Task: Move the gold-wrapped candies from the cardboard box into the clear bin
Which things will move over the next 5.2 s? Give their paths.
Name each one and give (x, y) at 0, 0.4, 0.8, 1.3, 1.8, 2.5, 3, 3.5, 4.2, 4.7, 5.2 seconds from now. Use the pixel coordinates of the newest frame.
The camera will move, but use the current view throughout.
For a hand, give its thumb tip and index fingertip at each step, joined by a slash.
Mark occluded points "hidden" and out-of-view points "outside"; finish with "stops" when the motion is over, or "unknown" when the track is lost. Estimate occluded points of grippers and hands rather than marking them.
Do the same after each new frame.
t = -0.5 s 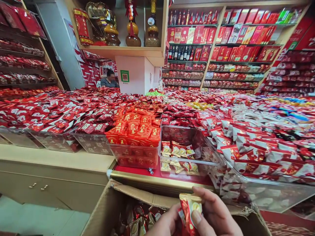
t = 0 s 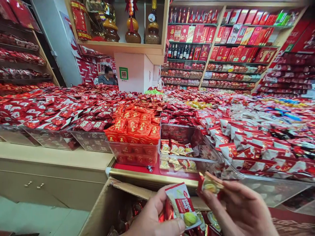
red and gold wrapped candy: (210, 186) (190, 199) (191, 199) (181, 136) hidden hidden hidden hidden hidden hidden hidden
white and red candy packet: (183, 206) (184, 216) (171, 188) (161, 175) (161, 183) (162, 183) (161, 182) (160, 174) (168, 171) (158, 178) (188, 125)
handful of red and gold candies: (167, 211) (170, 214) (163, 216) (155, 200) (150, 195) (150, 194) (151, 193) (154, 194) (157, 194) (154, 196) (158, 196)
left hand: (191, 224)/(189, 190) (182, 235)/(188, 197) (170, 198)/(174, 177) (161, 183)/(162, 168) (161, 190)/(165, 177) (161, 191)/(166, 178) (162, 190)/(165, 178) (158, 178)/(163, 169) (159, 179)/(161, 170) (157, 173)/(162, 167) (158, 179)/(162, 180)
right hand: (209, 198)/(221, 181) (192, 207)/(187, 189) (201, 191)/(200, 187) (187, 137)/(179, 134) unknown

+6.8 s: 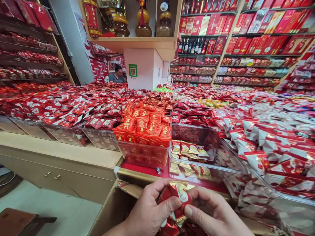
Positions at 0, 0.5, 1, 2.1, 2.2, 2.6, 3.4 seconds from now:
red and gold wrapped candy: (179, 199) (187, 192) (186, 198) (192, 157) (192, 154) hidden hidden
handful of red and gold candies: (169, 226) (168, 207) (169, 212) (170, 219) stops
left hand: (181, 199)/(183, 181) (184, 213)/(180, 179) (179, 209)/(185, 181) (177, 219)/(187, 205) (177, 218)/(186, 205) (178, 217)/(186, 208) (178, 216)/(185, 208)
right hand: (185, 205)/(185, 206) (204, 207)/(202, 197) (194, 199)/(188, 189) unknown

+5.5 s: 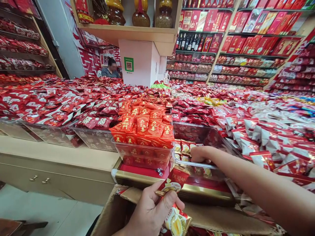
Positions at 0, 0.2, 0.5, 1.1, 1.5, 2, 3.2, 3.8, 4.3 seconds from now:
red and gold durian candy: (174, 182) (176, 182) (175, 182) (175, 181) (175, 184) (176, 185) (176, 188) (169, 179) (190, 164)
handful of red and gold candies: (177, 222) (178, 222) (177, 224) (178, 225) (178, 226) (178, 225) (178, 220) (174, 213) (187, 207)
left hand: (179, 192)/(180, 195) (179, 192)/(180, 194) (178, 192)/(181, 194) (179, 193)/(180, 204) (179, 193)/(180, 199) (180, 195)/(181, 197) (180, 197)/(181, 198) (174, 189)/(178, 197) (198, 182)/(197, 190)

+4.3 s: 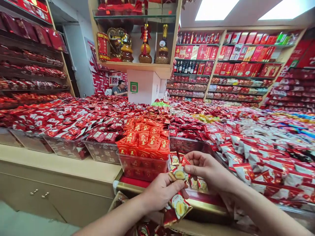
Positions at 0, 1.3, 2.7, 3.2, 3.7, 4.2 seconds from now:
red and gold durian candy: (181, 171) (174, 157) hidden hidden hidden hidden
red and gold wrapped candy: hidden hidden (175, 194) (172, 193) (172, 193) (172, 188)
handful of red and gold candies: (178, 208) (174, 213) (168, 212) (165, 210) (164, 211) (166, 207)
left hand: (187, 185)/(187, 195) (180, 201)/(180, 201) (172, 186)/(173, 189) (170, 182)/(170, 187) (172, 183)/(170, 187) (167, 178)/(169, 182)
right hand: (185, 165)/(185, 161) (174, 165)/(176, 167) (177, 194)/(181, 197) (173, 193)/(176, 197) (173, 193)/(174, 197) (176, 190)/(175, 193)

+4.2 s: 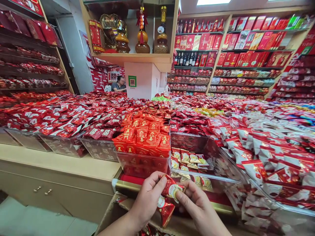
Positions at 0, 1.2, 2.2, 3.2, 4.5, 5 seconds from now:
red and gold wrapped candy: (173, 189) (176, 150) hidden hidden hidden hidden
handful of red and gold candies: (166, 210) (163, 215) (167, 215) (191, 189) (183, 197) (175, 206)
left hand: (167, 178)/(169, 181) (169, 181)/(172, 190) (166, 202)/(175, 192) (186, 182)/(187, 181) (182, 188)/(186, 189) (176, 209)/(171, 197)
right hand: (177, 191)/(176, 193) (176, 151)/(178, 150) (175, 146)/(179, 150) (196, 187)/(195, 196) (187, 190)/(187, 199) (178, 199)/(182, 210)

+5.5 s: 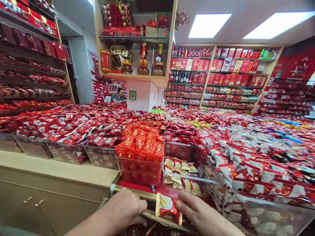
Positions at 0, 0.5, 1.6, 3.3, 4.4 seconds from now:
handful of red and gold candies: (169, 208) (171, 211) (170, 190) hidden hidden
left hand: (143, 226)/(139, 217) (163, 217)/(165, 192) (169, 189)/(170, 182) (176, 224)/(180, 221) (176, 218)/(177, 214)
right hand: (175, 202)/(181, 213) (176, 209)/(185, 218) (176, 195)/(175, 176) (174, 152)/(175, 153) unknown

